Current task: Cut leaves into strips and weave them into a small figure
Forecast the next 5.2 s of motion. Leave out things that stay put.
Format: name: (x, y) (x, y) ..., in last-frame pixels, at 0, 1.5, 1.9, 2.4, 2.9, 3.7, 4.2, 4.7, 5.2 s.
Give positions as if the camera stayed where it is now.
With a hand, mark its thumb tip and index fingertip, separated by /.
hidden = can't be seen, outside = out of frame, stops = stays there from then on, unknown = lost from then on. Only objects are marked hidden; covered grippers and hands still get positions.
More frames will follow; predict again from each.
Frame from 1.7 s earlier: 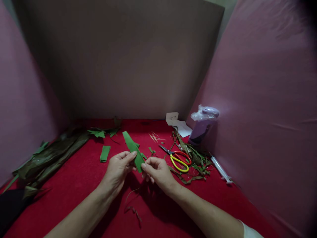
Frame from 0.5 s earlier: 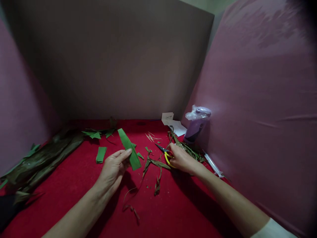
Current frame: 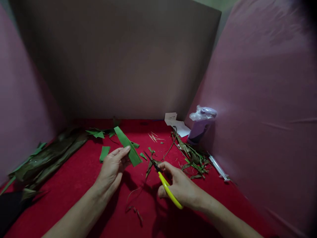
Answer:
green leaf strip: (128, 145) (128, 147) (127, 147) (127, 147) (127, 147) (129, 147) (131, 148) (132, 148) (134, 149)
scissors with yellow and red handles: (162, 179) (156, 187) (155, 187) (155, 189) (155, 188) (154, 189) (154, 190) (153, 189) (153, 187)
left hand: (132, 148)/(130, 151) (134, 150)/(131, 152) (133, 149)/(130, 152) (132, 149)/(130, 152) (132, 149)/(131, 151) (134, 149)/(132, 152) (135, 150)/(133, 153) (137, 151)/(134, 154) (137, 151)/(135, 154)
right hand: (157, 193)/(156, 172) (146, 195)/(150, 184) (144, 198)/(149, 181) (144, 199)/(149, 182) (143, 197)/(147, 181) (143, 195)/(147, 179) (146, 193)/(148, 184) (143, 193)/(147, 180) (144, 193)/(147, 178)

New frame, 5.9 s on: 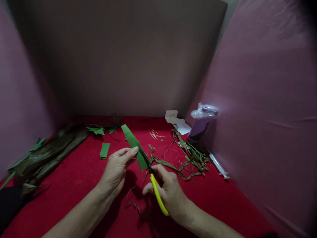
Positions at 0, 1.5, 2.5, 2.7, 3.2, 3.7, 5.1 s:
green leaf strip: (135, 146) (133, 152) (135, 153) (136, 154) (137, 156) (138, 156) (143, 161)
left hand: (139, 149)/(137, 150) (132, 144)/(129, 146) (134, 146)/(131, 148) (134, 146)/(131, 149) (136, 147)/(134, 150) (137, 147)/(134, 149) (142, 151)/(139, 154)
right hand: (148, 186)/(148, 176) (144, 193)/(147, 182) (143, 195)/(149, 184) (145, 194)/(151, 182) (142, 195)/(152, 181) (142, 193)/(151, 175) (145, 189)/(152, 170)

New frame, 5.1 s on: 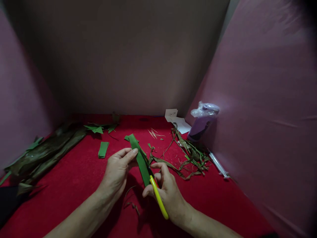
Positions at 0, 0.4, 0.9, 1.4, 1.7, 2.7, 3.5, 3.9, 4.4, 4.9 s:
green leaf strip: (141, 161) (141, 160) (143, 162) (143, 161) (142, 163) (142, 166) (143, 168) (144, 168) (144, 169) (146, 173)
right hand: (144, 189)/(151, 169) (142, 191)/(152, 167) (146, 190)/(153, 163) (149, 185)/(153, 163) (148, 186)/(152, 165) (143, 196)/(153, 162) (147, 192)/(152, 166) (144, 192)/(152, 165) (144, 191)/(152, 164) (150, 187)/(152, 164)

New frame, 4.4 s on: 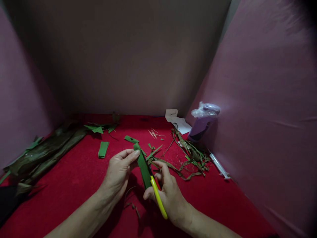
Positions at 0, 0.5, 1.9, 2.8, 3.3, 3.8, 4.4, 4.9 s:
green leaf strip: (144, 169) (146, 173) (146, 180) (141, 174) (140, 168) (145, 157) (142, 158) (145, 163)
scissors with yellow and red handles: (155, 185) (156, 185) (162, 175) (171, 162) stops
left hand: (141, 152)/(138, 154) (143, 154)/(142, 156) (145, 156)/(144, 159) (137, 153)/(137, 154) (138, 150)/(137, 151) (148, 158)/(149, 160) (141, 153)/(139, 157) (142, 153)/(139, 157)
right hand: (144, 191)/(152, 164) (150, 188)/(152, 165) (154, 172)/(160, 157) unknown

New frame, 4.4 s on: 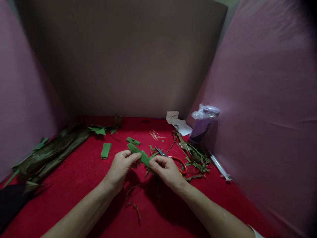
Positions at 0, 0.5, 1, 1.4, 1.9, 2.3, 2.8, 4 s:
green leaf strip: (144, 158) (147, 163) (146, 165) (145, 165) (144, 165) (145, 167) (149, 166) (148, 168)
left hand: (142, 153)/(141, 157) (144, 153)/(141, 157) (144, 156)/(139, 160) (144, 156)/(141, 157) (146, 158)/(145, 159) (145, 157)/(145, 159) (150, 161)/(151, 161) (144, 155)/(142, 156)
right hand: (149, 160)/(149, 170) (155, 155)/(148, 157) (149, 174)/(145, 169) (154, 172)/(144, 173) (151, 176)/(143, 178) (147, 174)/(145, 173) (149, 171)/(152, 162) (146, 168)/(148, 172)

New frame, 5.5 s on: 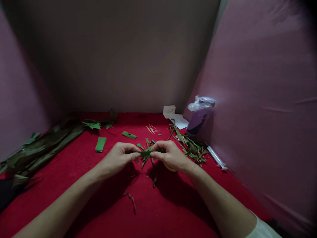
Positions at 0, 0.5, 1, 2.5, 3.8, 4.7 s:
green leaf strip: (145, 154) (145, 157) (143, 148) (140, 150) (146, 155) (146, 156)
left hand: (142, 155)/(144, 157) (142, 157)/(142, 160) (139, 147)/(140, 141) (145, 153)/(146, 156) (146, 150)/(144, 156) (146, 149)/(142, 156)
right hand: (152, 154)/(150, 155) (152, 156)/(151, 157) (152, 151)/(153, 150) (149, 155)/(143, 154) (146, 154)/(147, 154) (145, 154)/(148, 155)

